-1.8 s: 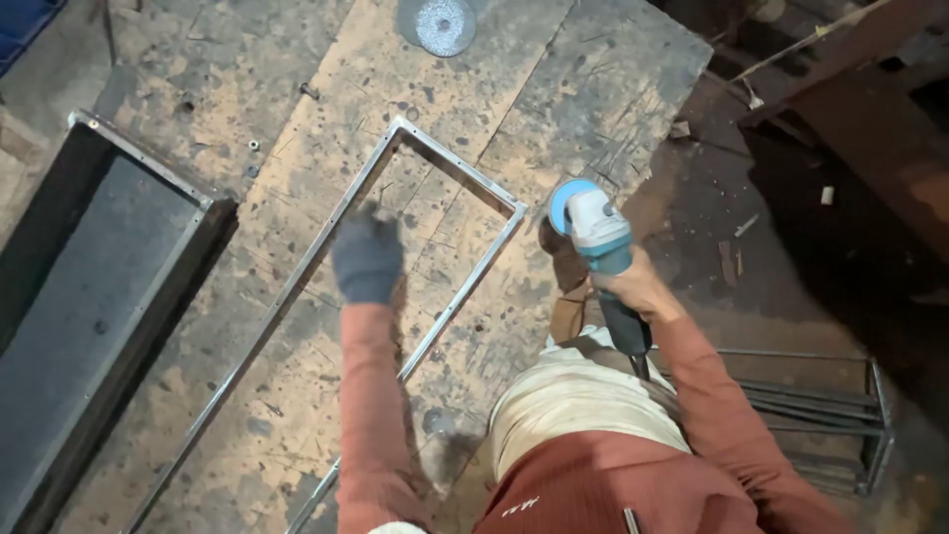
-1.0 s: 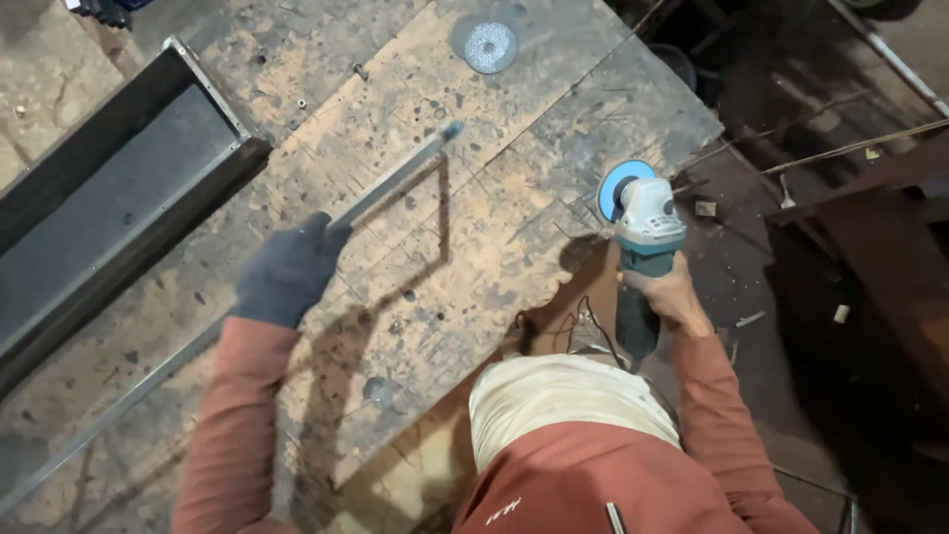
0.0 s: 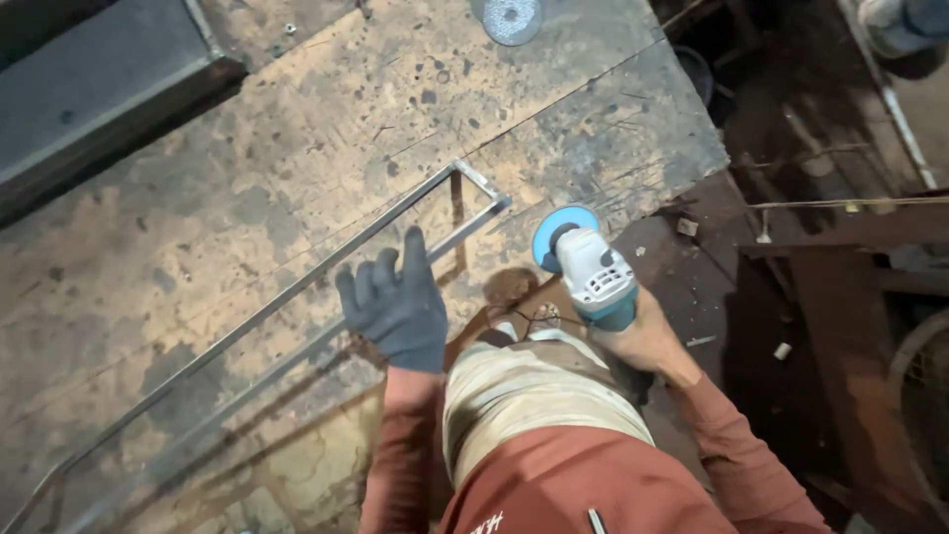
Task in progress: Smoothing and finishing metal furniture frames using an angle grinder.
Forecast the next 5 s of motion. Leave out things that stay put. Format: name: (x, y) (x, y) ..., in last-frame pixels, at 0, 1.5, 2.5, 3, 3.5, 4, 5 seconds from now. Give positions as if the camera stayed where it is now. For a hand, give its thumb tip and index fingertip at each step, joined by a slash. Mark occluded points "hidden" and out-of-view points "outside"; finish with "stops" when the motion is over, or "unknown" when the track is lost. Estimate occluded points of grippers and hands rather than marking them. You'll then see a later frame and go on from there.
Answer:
teal angle grinder with blue disc: (601, 291) (597, 282) (592, 299) (596, 306) (586, 306) (586, 302) (578, 305)
rectangular metal tube frame: (259, 353) (311, 297) (330, 284) (332, 291) (339, 282) stops
left hand: (414, 252)/(410, 229) (440, 255)/(448, 245) (440, 249)/(448, 243) (445, 263)/(453, 250) (438, 254)/(448, 245) stops
right hand: (586, 332)/(598, 290) (581, 328)/(585, 279) (587, 349)/(587, 297) (593, 357)/(590, 305) (584, 359)/(579, 302) (585, 354)/(571, 309) (580, 360)/(570, 300)

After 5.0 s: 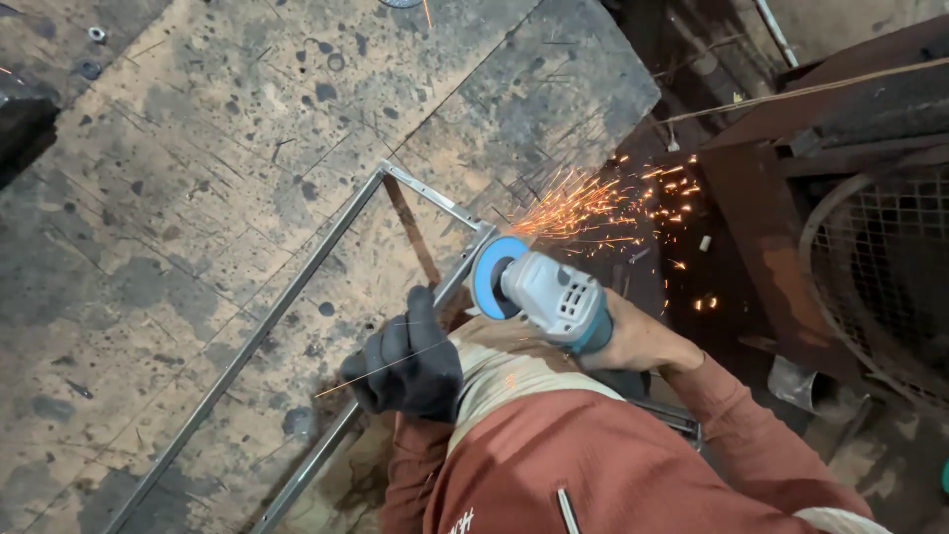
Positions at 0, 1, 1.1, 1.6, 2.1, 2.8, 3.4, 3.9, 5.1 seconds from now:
teal angle grinder with blue disc: (562, 304) (540, 321) (537, 322) (554, 299) (606, 251) (517, 187) (495, 206) (503, 208) (495, 201)
rectangular metal tube frame: (297, 363) (301, 379) (302, 380) (297, 408) (200, 530) (249, 497) (242, 475) (213, 483) (213, 471)
left hand: (413, 303)/(415, 291) (417, 310)/(417, 296) (409, 313)/(416, 297) (403, 319)/(408, 304) (358, 354)/(332, 341) (406, 283)/(374, 279) (401, 261)/(372, 254) (394, 254)/(374, 260) (386, 254)/(362, 258)
right hand: (576, 366)/(551, 298) (549, 379)/(523, 292) (555, 375)/(520, 297) (564, 356)/(540, 288) (578, 305)/(569, 244) (534, 236)/(499, 203) (538, 241)/(484, 229) (545, 241)/(479, 224) (538, 240)/(488, 232)

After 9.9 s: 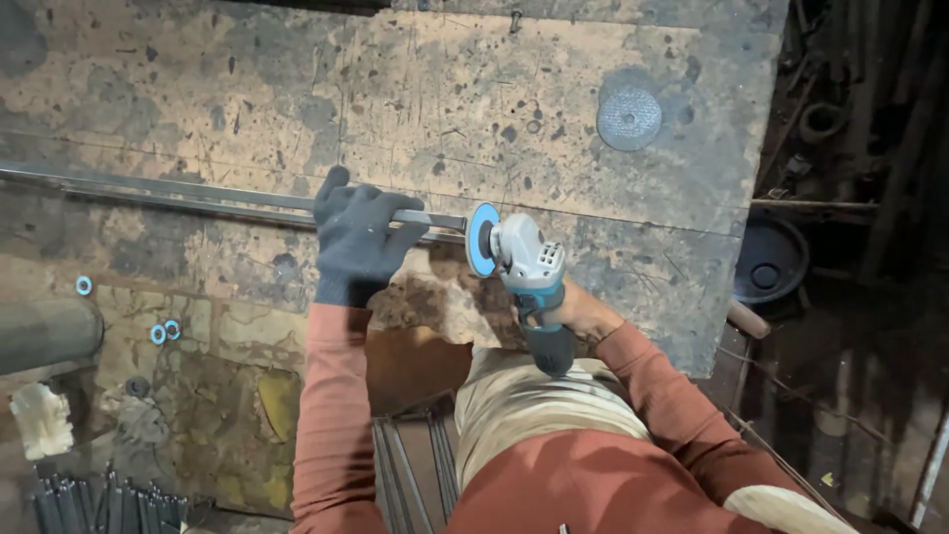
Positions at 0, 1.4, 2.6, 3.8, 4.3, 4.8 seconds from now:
teal angle grinder with blue disc: (534, 277) (541, 259) (545, 259) (541, 255) (544, 253) (548, 269)
rectangular metal tube frame: (230, 199) (239, 205) (245, 205) (254, 202) (254, 197) (266, 198)
right hand: (532, 325)/(512, 289) (528, 303)/(516, 253) (532, 300)/(524, 251) (523, 300)/(525, 250) (523, 298)/(523, 252) (544, 315)/(529, 267)

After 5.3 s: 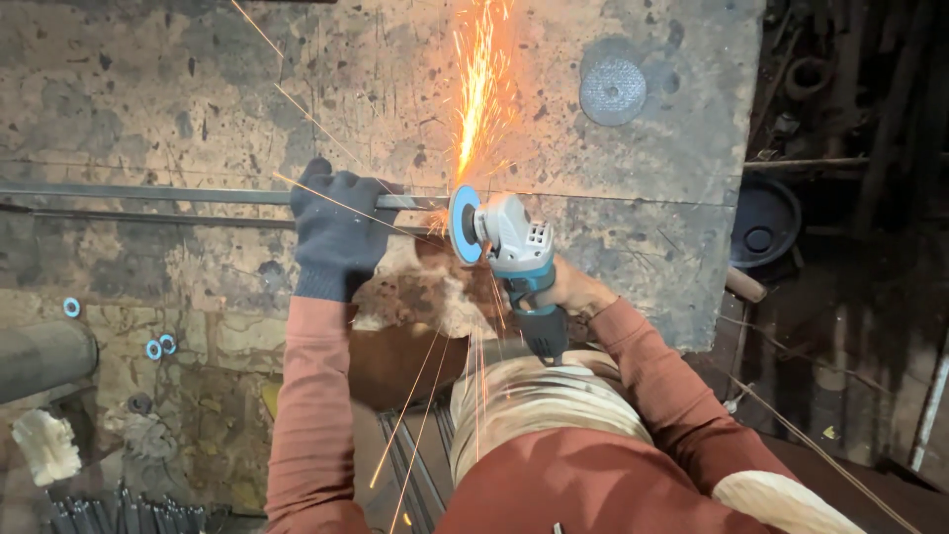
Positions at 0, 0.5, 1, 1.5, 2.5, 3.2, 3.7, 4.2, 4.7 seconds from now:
teal angle grinder with blue disc: (522, 261) (524, 260) (522, 254) (519, 251) (521, 257) (511, 263) (501, 276) (506, 270) (479, 269)
rectangular metal tube frame: (230, 203) (227, 204) (220, 209) (223, 206) (215, 211) (199, 208) (193, 196) (188, 192) (168, 206)
left hand: (389, 208)/(394, 194) (388, 210)/(393, 196) (387, 208)/(391, 200) (390, 206)/(391, 196) (384, 210)/(385, 194) (378, 188)/(379, 175) (366, 171)/(366, 167) (369, 174)/(370, 170) (358, 190)/(359, 176)
right hand: (525, 308)/(501, 269) (528, 303)/(506, 265) (526, 297)/(503, 257) (524, 297)/(500, 256) (524, 294)/(502, 261) (500, 303)/(497, 257) (490, 319)/(488, 268) (493, 310)/(488, 260) (449, 310)/(455, 268)

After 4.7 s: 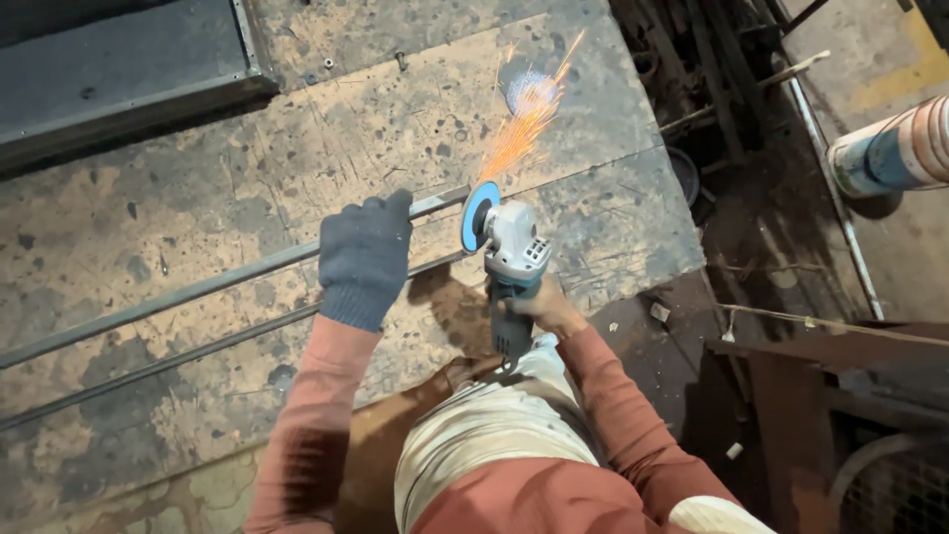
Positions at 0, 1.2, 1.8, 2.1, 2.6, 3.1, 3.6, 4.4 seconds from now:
teal angle grinder with blue disc: (515, 266) (511, 336) (591, 367) (585, 366) (597, 376) (574, 384) (577, 383) (629, 398)
rectangular metal tube frame: (237, 300) (287, 310) (353, 305) (365, 301) (370, 315) (368, 320) (364, 321) (359, 306)
left hand: (402, 224)/(398, 213) (390, 304)/(382, 297) (481, 338)/(469, 335) (493, 324)/(478, 328) (488, 347)/(481, 346) (488, 358)/(492, 360) (491, 359)/(484, 362) (493, 350)/(483, 353)
right hand: (505, 311)/(492, 274) (490, 382)/(493, 343) (594, 407)/(595, 360) (584, 407)/(578, 357) (596, 420)/(587, 387) (580, 427)/(577, 370) (585, 429)/(574, 378) (631, 418)/(614, 413)

